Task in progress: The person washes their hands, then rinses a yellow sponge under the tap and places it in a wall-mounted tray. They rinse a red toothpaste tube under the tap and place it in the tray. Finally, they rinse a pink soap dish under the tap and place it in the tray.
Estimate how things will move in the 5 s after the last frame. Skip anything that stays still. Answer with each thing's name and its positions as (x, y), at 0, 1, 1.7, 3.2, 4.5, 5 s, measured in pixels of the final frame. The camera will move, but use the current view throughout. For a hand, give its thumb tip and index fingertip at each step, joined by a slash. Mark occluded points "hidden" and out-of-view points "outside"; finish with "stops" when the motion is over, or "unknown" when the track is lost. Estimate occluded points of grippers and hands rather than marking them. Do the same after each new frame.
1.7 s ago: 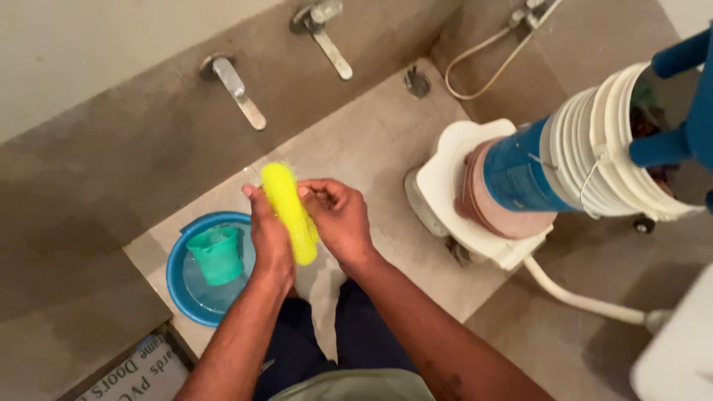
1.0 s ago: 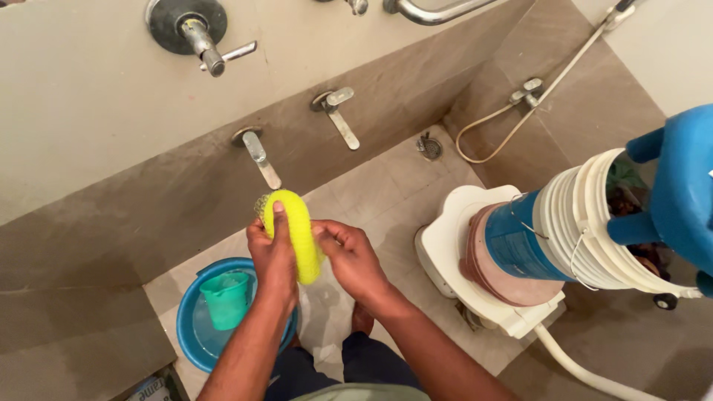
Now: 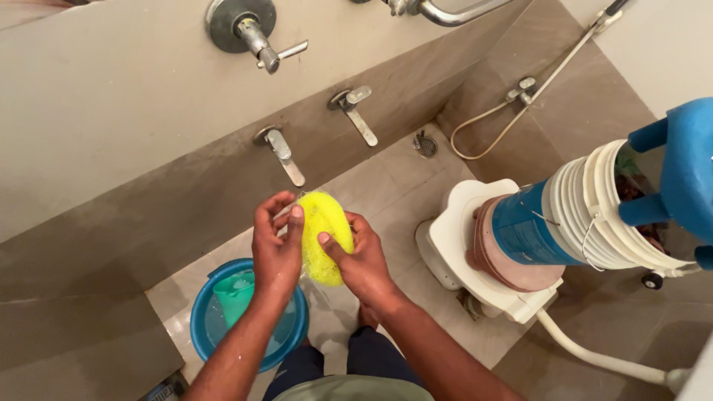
yellow scrub sponge: (324, 236) (326, 231) (384, 218) (207, 215) outside outside
left hand: (301, 212)/(289, 200) (318, 210)/(302, 192) (345, 217)/(353, 204) (97, 323)/(145, 286) outside outside
right hand: (320, 233)/(327, 215) (340, 226)/(346, 197) (384, 201)/(371, 194) (168, 233)/(164, 216) outside outside

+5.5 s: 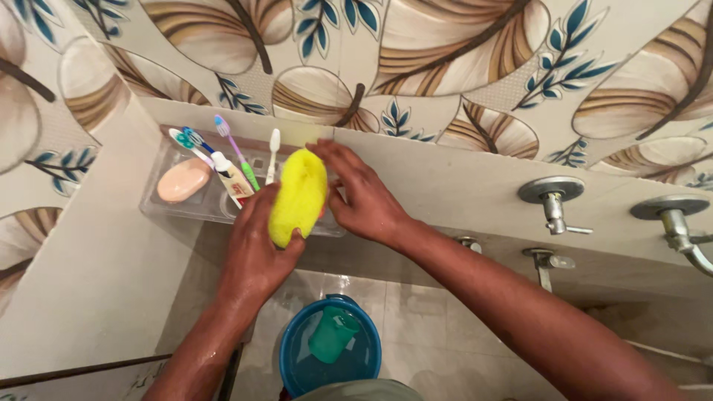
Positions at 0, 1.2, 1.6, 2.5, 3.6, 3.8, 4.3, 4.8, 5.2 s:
left hand: (297, 231)/(275, 183) (305, 235)/(268, 184) (310, 250)/(268, 195) (319, 281)/(280, 226) outside outside outside outside outside
right hand: (337, 194)/(309, 146) (355, 207)/(346, 203) (342, 243)/(327, 225) (329, 263)/(332, 221) outside outside outside outside outside

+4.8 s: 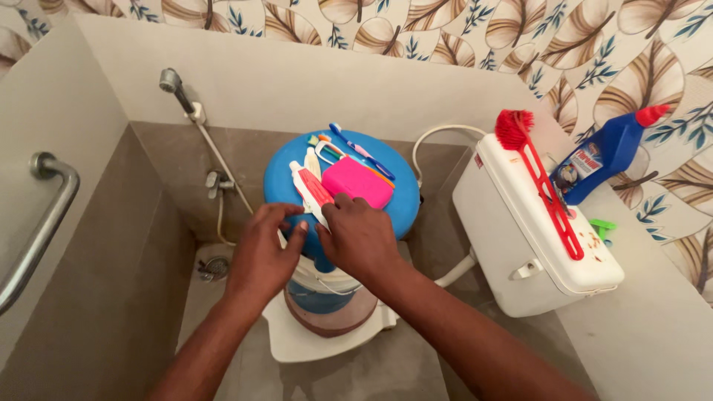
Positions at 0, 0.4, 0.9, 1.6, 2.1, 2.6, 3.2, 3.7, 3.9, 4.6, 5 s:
red toothpaste tube: (313, 193) (307, 193) (302, 187) (273, 215) (253, 238) (225, 341) outside outside outside outside outside
left hand: (303, 225)/(298, 211) (296, 218)/(293, 208) (276, 204)/(259, 180) (233, 187)/(213, 172) (219, 220)/(195, 205) (188, 350)/(152, 346) outside outside outside outside outside
right hand: (318, 229)/(331, 222) (317, 224)/(332, 215) (317, 199)/(323, 198) (296, 213)/(286, 219) (276, 261)/(265, 263) (251, 339)/(267, 362) outside outside outside outside outside

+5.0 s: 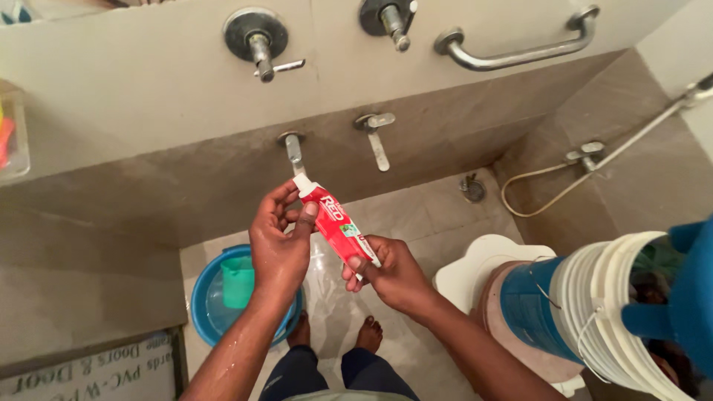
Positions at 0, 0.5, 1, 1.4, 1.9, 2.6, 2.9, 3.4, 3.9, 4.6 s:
red toothpaste tube: (339, 226) (320, 232) (315, 235) (333, 232) (318, 218) (301, 208) (301, 206) (304, 204) (308, 206) (303, 191)
left hand: (314, 202)/(299, 181) (297, 213)/(282, 193) (300, 228)/(297, 209) (287, 153)/(282, 153) (301, 153)/(301, 164) (308, 146)/(309, 158) (309, 146)/(310, 157) (307, 149)/(308, 160) (297, 190)/(306, 193) (293, 173)/(312, 177)
right hand: (349, 255)/(344, 261) (344, 237)/(340, 269) (313, 236)/(315, 243) (328, 226)/(332, 220) (315, 212)/(318, 199) (299, 197)/(297, 185) (297, 191)/(297, 181) (300, 191)/(302, 183) (304, 195)/(301, 191) (303, 203)/(301, 206)

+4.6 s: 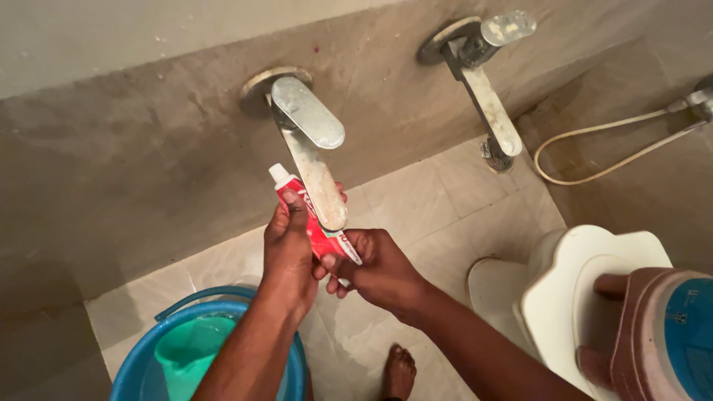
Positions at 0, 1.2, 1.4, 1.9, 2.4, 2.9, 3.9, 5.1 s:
red toothpaste tube: (317, 226) (303, 227) (305, 216) (315, 217) (319, 226) (343, 232) (341, 241) (233, 246)
left hand: (287, 190)/(329, 190) (268, 195)/(295, 188) (302, 202)/(319, 191) (360, 236)/(376, 235) (340, 222)/(376, 246) (355, 225)/(379, 229) (333, 220)/(370, 246) (222, 229)/(250, 220)
right hand: (322, 256)/(316, 260) (338, 250)/(320, 260) (346, 240)/(327, 251) (356, 255)/(346, 265) (352, 252)/(347, 274) (357, 264)/(347, 255) (363, 261)/(352, 284) (315, 222)/(311, 232)

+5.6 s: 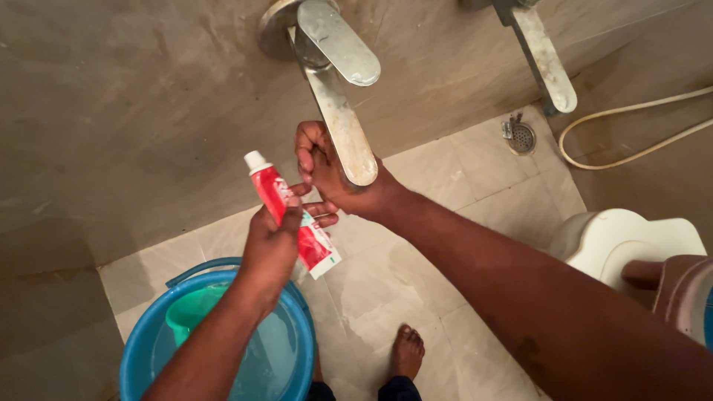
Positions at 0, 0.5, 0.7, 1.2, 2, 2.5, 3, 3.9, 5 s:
red toothpaste tube: (293, 215) (327, 190) (336, 184) (339, 193) (343, 204) (353, 209) (348, 210) hidden (270, 226)
left hand: (293, 194)/(310, 185) (321, 157)/(333, 176) (335, 169)/(334, 167) (331, 175)/(353, 171) (365, 203)/(378, 207) (366, 196)/(377, 199) (340, 187)/(371, 193) (355, 222)/(358, 202) (207, 183)/(220, 184)
right hand: (300, 160)/(301, 163) (332, 158)/(340, 130) (363, 206)/(351, 198) (370, 204)/(350, 231) (364, 231)/(356, 240) (376, 237)/(368, 245) (376, 234)/(364, 236) (335, 184)/(335, 174) (300, 154)/(303, 154)

